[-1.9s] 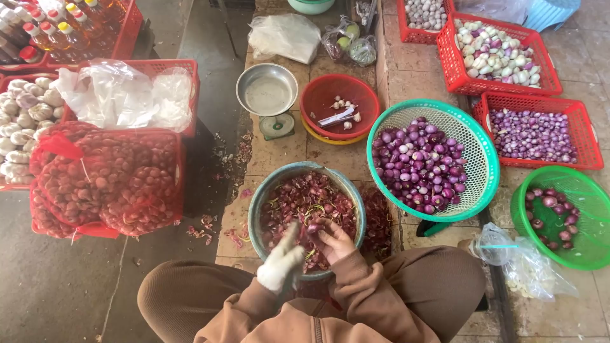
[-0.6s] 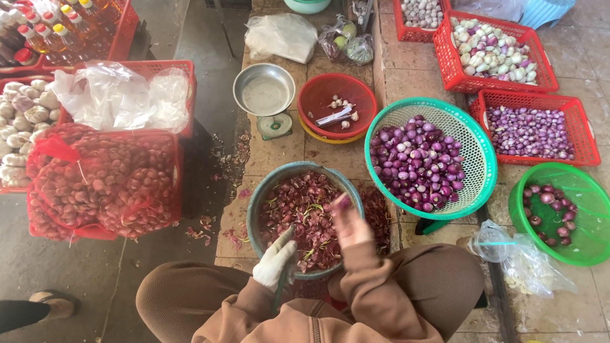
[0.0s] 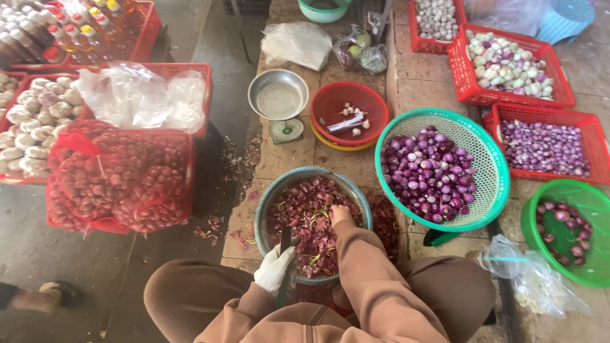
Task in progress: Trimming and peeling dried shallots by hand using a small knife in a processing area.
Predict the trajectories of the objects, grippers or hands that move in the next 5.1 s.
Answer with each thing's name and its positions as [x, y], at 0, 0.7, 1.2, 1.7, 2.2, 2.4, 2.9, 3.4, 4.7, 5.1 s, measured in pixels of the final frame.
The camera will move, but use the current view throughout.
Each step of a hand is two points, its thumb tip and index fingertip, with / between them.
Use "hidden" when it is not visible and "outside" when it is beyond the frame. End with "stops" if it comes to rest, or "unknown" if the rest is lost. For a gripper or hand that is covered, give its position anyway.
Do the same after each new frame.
small knife with green handle: [284, 257] [300, 257] [295, 259] [281, 258] [301, 237] [282, 258] [289, 268] [290, 262] [307, 254] [292, 249]
left hand: [291, 250]/[296, 241] [307, 254]/[305, 226] [301, 240]/[298, 230] [286, 234]/[285, 219] [302, 247]/[297, 223] [287, 242]/[288, 221] [299, 254]/[292, 219] [291, 237]/[296, 236] [310, 260]/[307, 228] [296, 243]/[295, 221]
right hand: [333, 218]/[331, 209] [313, 233]/[313, 224] [306, 238]/[308, 225] [314, 235]/[306, 225] [315, 233]/[306, 226] [317, 233]/[309, 223] [316, 235]/[310, 223] [311, 241]/[302, 229] [318, 233]/[319, 223] [318, 236]/[314, 222]

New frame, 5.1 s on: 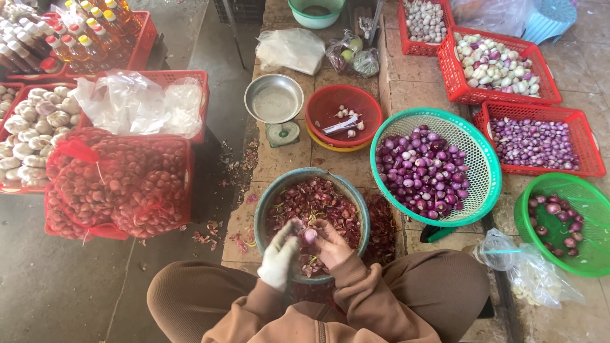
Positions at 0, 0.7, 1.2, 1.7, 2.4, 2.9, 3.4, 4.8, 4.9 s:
small knife with green handle: [291, 250] [293, 270] [288, 270] [297, 267] [307, 249] [288, 266] [297, 266] [294, 267] [291, 263]
left hand: [295, 243]/[293, 222] [301, 257]/[309, 231] [292, 248]/[303, 234] [304, 249]/[308, 233] [310, 261]/[308, 229] [288, 243]/[289, 226] [298, 246]/[300, 230] [299, 249]/[300, 228] [293, 245]/[291, 227]
right hand: [317, 237]/[313, 223] [314, 251]/[312, 233] [315, 251]/[309, 233] [313, 249]/[313, 231] [316, 243]/[317, 227] [322, 233]/[317, 221] [319, 239]/[312, 226] stops

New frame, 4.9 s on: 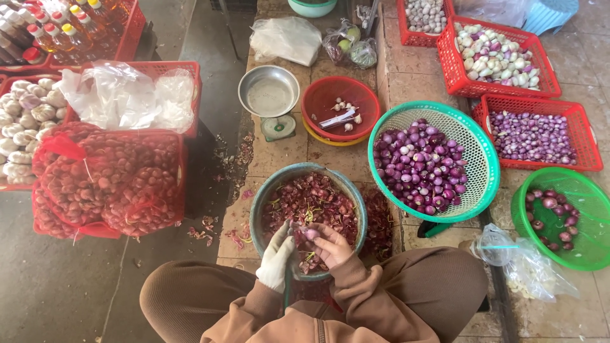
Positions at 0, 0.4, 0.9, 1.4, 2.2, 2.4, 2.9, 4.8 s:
small knife with green handle: [289, 259] [282, 260] [286, 259] [295, 258] [290, 258] [283, 267] [298, 243] [289, 261]
small purple shallot: [311, 233] [368, 189] hidden hidden hidden hidden hidden hidden
left hand: [290, 242]/[288, 223] [283, 237]/[278, 222] [287, 244]/[296, 242] [304, 257]/[304, 226] [290, 243]/[299, 229] [292, 248]/[299, 234] [301, 256]/[299, 228] [295, 248]/[289, 223]
right hand: [316, 239]/[311, 226] [362, 214]/[363, 191] [325, 229]/[323, 218] [312, 235]/[310, 220] [311, 239]/[302, 225] [308, 240]/[301, 224] [315, 231]/[308, 223] [340, 230]/[338, 225]

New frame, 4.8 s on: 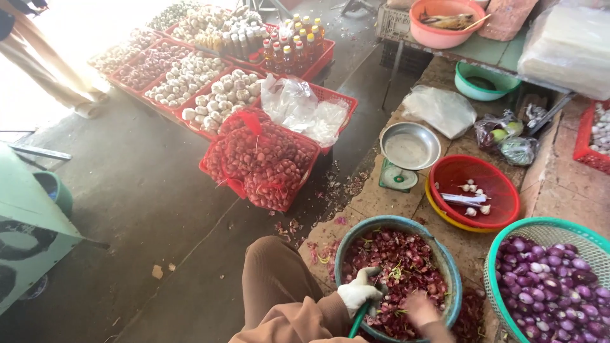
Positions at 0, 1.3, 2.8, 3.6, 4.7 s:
small knife with green handle: [365, 305] [351, 300] [376, 303] [392, 289] [371, 302]
left hand: [378, 296]/[378, 269] [358, 290]/[352, 274] [390, 299]/[393, 272] [387, 301]/[393, 282] [380, 293]/[385, 277]
right hand: [417, 307]/[415, 301] [398, 312]/[411, 299] [399, 283]/[403, 274] [396, 288]/[394, 283] [396, 287]/[395, 277]

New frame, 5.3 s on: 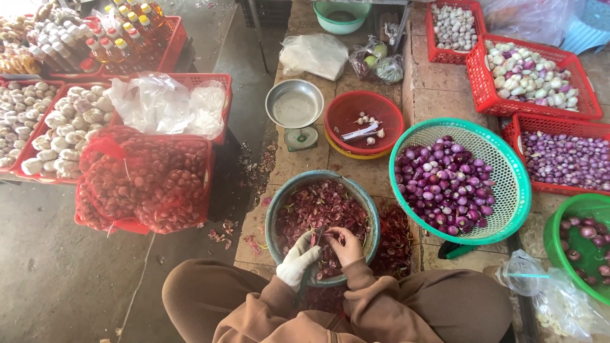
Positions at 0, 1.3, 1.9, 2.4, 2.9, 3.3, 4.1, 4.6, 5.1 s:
small knife with green handle: [309, 262] [295, 268] [297, 275] [300, 266] [311, 262] [316, 255] [307, 252] [321, 249] [295, 266]
small purple shallot: [324, 235] [362, 211] hidden hidden hidden hidden hidden hidden hidden
left hand: [318, 251]/[318, 233] [305, 247]/[296, 220] [306, 257]/[299, 229] [306, 251]/[310, 227] [315, 252]/[315, 237] [320, 260]/[316, 231] [313, 248]/[309, 227] [317, 263]/[316, 230] [299, 248]/[308, 224]
right hand: [326, 239]/[327, 231] [359, 212]/[370, 203] [334, 257]/[338, 249] [321, 240]/[321, 230] [321, 245]/[323, 235] [325, 238]/[325, 228] [324, 237]/[322, 228] [330, 234]/[329, 227] [325, 235]/[319, 224]

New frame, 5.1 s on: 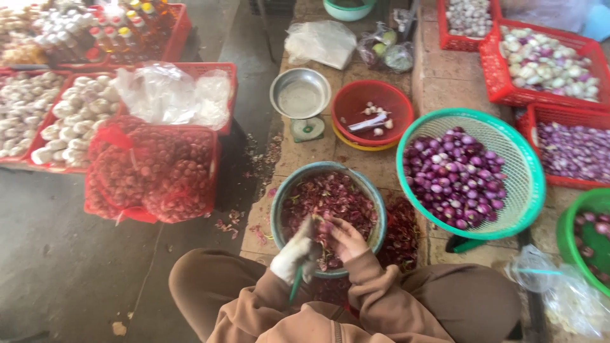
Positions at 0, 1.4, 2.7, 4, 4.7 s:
small knife with green handle: [303, 259] [306, 264] [304, 249] [298, 259] [282, 265]
left hand: [307, 241]/[317, 217] [315, 245]/[307, 217] [308, 239]/[302, 215] [303, 236]/[297, 216] [283, 236]/[280, 220]
right hand: [334, 229]/[329, 218] [334, 232]/[333, 218] [335, 233]/[327, 220] [325, 228]/[339, 203] [329, 227]/[332, 217]

